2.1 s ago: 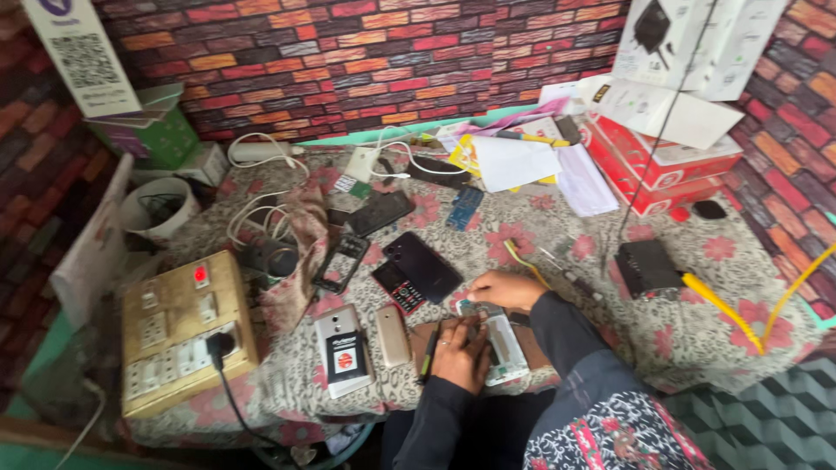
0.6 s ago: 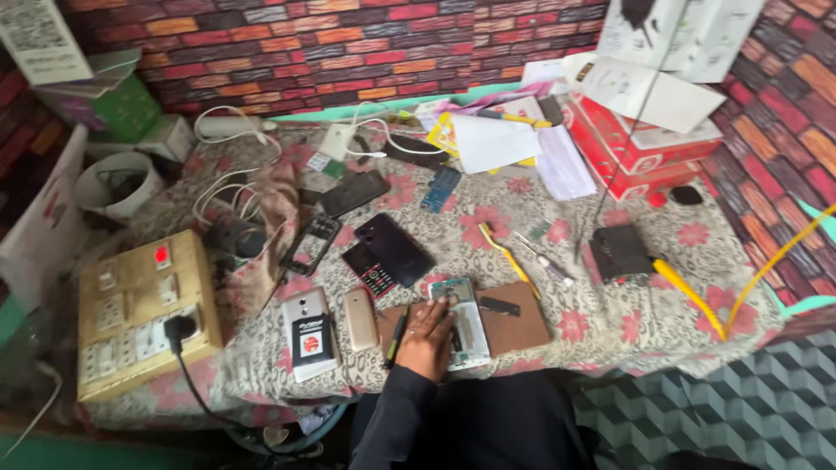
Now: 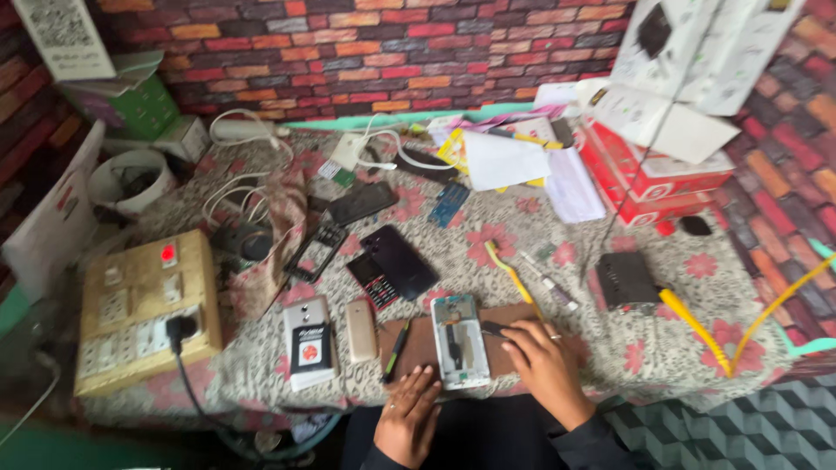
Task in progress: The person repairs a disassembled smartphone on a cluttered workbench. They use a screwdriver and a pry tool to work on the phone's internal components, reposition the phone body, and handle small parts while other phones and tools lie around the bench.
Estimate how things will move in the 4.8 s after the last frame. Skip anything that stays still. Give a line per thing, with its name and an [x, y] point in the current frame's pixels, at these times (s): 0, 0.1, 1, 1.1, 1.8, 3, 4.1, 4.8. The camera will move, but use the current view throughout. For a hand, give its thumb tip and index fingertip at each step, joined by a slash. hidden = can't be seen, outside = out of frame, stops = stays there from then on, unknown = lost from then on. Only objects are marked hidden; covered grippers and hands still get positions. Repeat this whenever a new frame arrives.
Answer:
black and green screwdriver: [397, 349] [397, 349] [397, 349] [397, 349] [451, 385] [461, 281] [460, 282] [455, 285]
left hand: [435, 409]/[437, 381] [427, 411]/[430, 386] [386, 364]/[373, 342] [398, 378]/[383, 351] [442, 434]/[449, 414] [468, 367]/[448, 322] stops
right hand: [508, 345]/[507, 331] [509, 347]/[507, 336] [513, 351]/[510, 337] [512, 351]/[510, 337] [484, 397]/[472, 374] [458, 295]/[472, 265] [460, 297]/[472, 270] [453, 298]/[466, 272]

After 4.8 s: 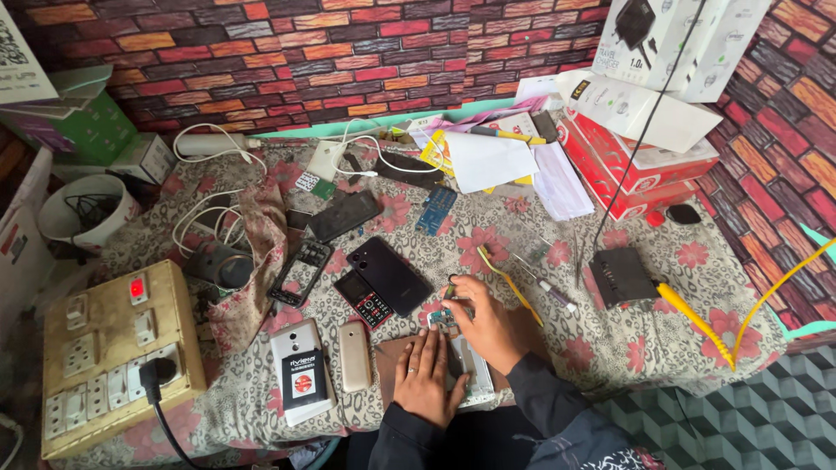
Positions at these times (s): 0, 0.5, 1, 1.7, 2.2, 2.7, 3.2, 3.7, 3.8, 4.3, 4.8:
black and green screwdriver: [449, 292] [464, 291] [463, 294] [458, 290] [452, 291] [479, 284] [520, 295] [490, 294] [489, 294] [477, 282] [474, 281]
right hand: [447, 304]/[459, 277] [462, 307]/[475, 279] [459, 309]/[474, 280] [452, 304]/[467, 275] [447, 307]/[459, 278] [472, 299]/[491, 270] [509, 307]/[535, 278] [482, 308]/[502, 279] [482, 309]/[501, 280] [472, 294]/[487, 264] [466, 295]/[480, 266]

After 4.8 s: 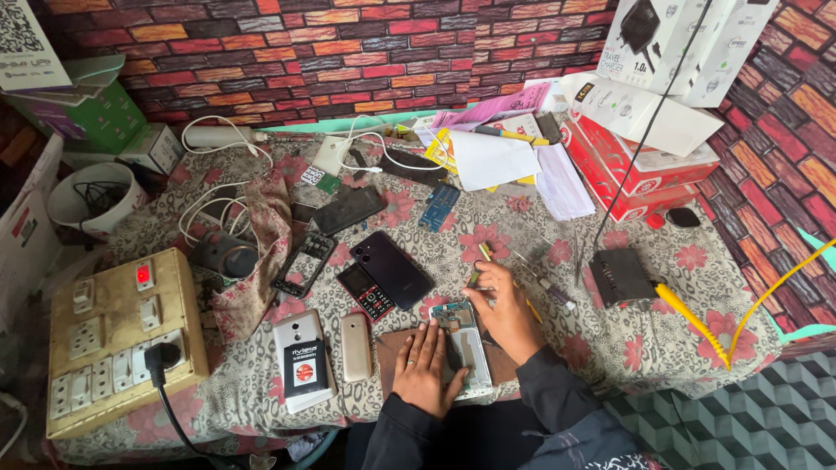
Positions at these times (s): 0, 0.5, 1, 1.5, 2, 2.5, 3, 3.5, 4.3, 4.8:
black and green screwdriver: [474, 278] [505, 260] [544, 282] [539, 287] stops
left hand: [464, 369]/[437, 328] [461, 370]/[435, 329] [458, 368]/[432, 328] [458, 368]/[431, 328] [458, 369]/[432, 328] [462, 368]/[435, 328] [379, 372]/[366, 347] [394, 384]/[386, 358] [443, 391]/[449, 366] [475, 288]/[459, 298]
right hand: [466, 292]/[480, 264] [492, 273]/[511, 242] [542, 296]/[538, 264] [539, 300]/[539, 279] [542, 320]/[543, 316] [545, 322]/[547, 316] [550, 330]/[553, 322] [550, 340]/[554, 334] [549, 344]/[558, 341] [548, 342]/[558, 341]

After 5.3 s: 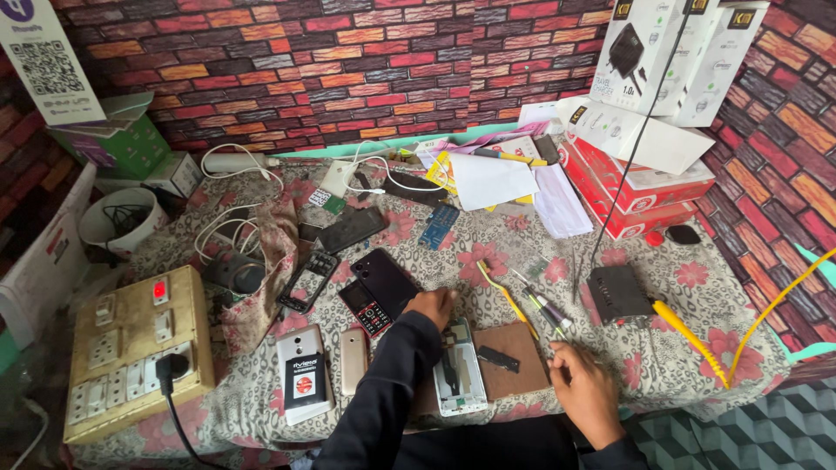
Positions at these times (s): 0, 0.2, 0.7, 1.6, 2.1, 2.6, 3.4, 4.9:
dark navy smartphone: [385, 283] [382, 280] [384, 280] [382, 276] [372, 268] stops
red and black keypad phone: [364, 308] [364, 308] [352, 296] stops
thin black plastic phone frame piece: hidden hidden hidden hidden [408, 306] [408, 302] [447, 313] [446, 322]
left hand: [458, 289]/[452, 294] [441, 288]/[442, 284] [392, 323]/[377, 283] [400, 311]/[407, 281] [396, 308]/[405, 298] [407, 308]/[403, 297] [431, 319]/[429, 309] [427, 323]/[429, 314]
right hand: [552, 363]/[562, 362] [552, 363]/[561, 361] [553, 362]/[562, 361] [553, 365]/[561, 363] [552, 364]/[562, 364] [551, 363]/[562, 364] [474, 312]/[471, 299] [466, 307]/[461, 308]

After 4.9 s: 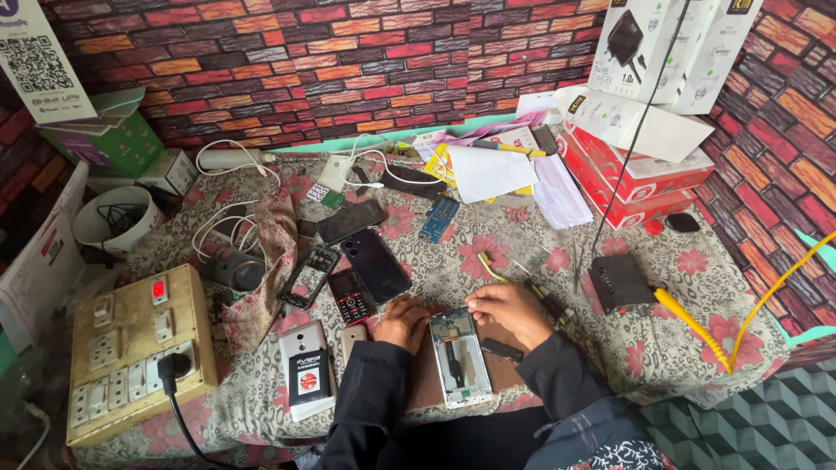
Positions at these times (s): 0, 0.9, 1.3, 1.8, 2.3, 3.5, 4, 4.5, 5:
left hand: [429, 316]/[430, 308] [430, 316]/[431, 308] [426, 318]/[435, 305] [426, 321]/[436, 305] [424, 323]/[435, 305] [428, 320]/[435, 304] [425, 314]/[428, 299] [443, 314]/[442, 303] [454, 306]/[451, 306]

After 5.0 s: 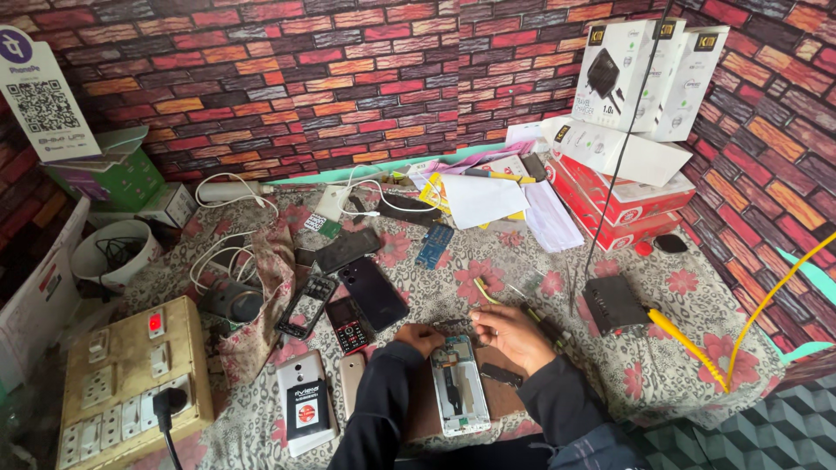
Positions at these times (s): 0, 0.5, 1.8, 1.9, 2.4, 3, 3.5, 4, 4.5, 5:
left hand: [452, 332]/[449, 331] [453, 332]/[446, 333] [455, 335]/[451, 334] [455, 335]/[451, 333] [455, 333]/[451, 332] [454, 333]/[449, 330] [456, 329]/[452, 328] [433, 329]/[445, 319] stops

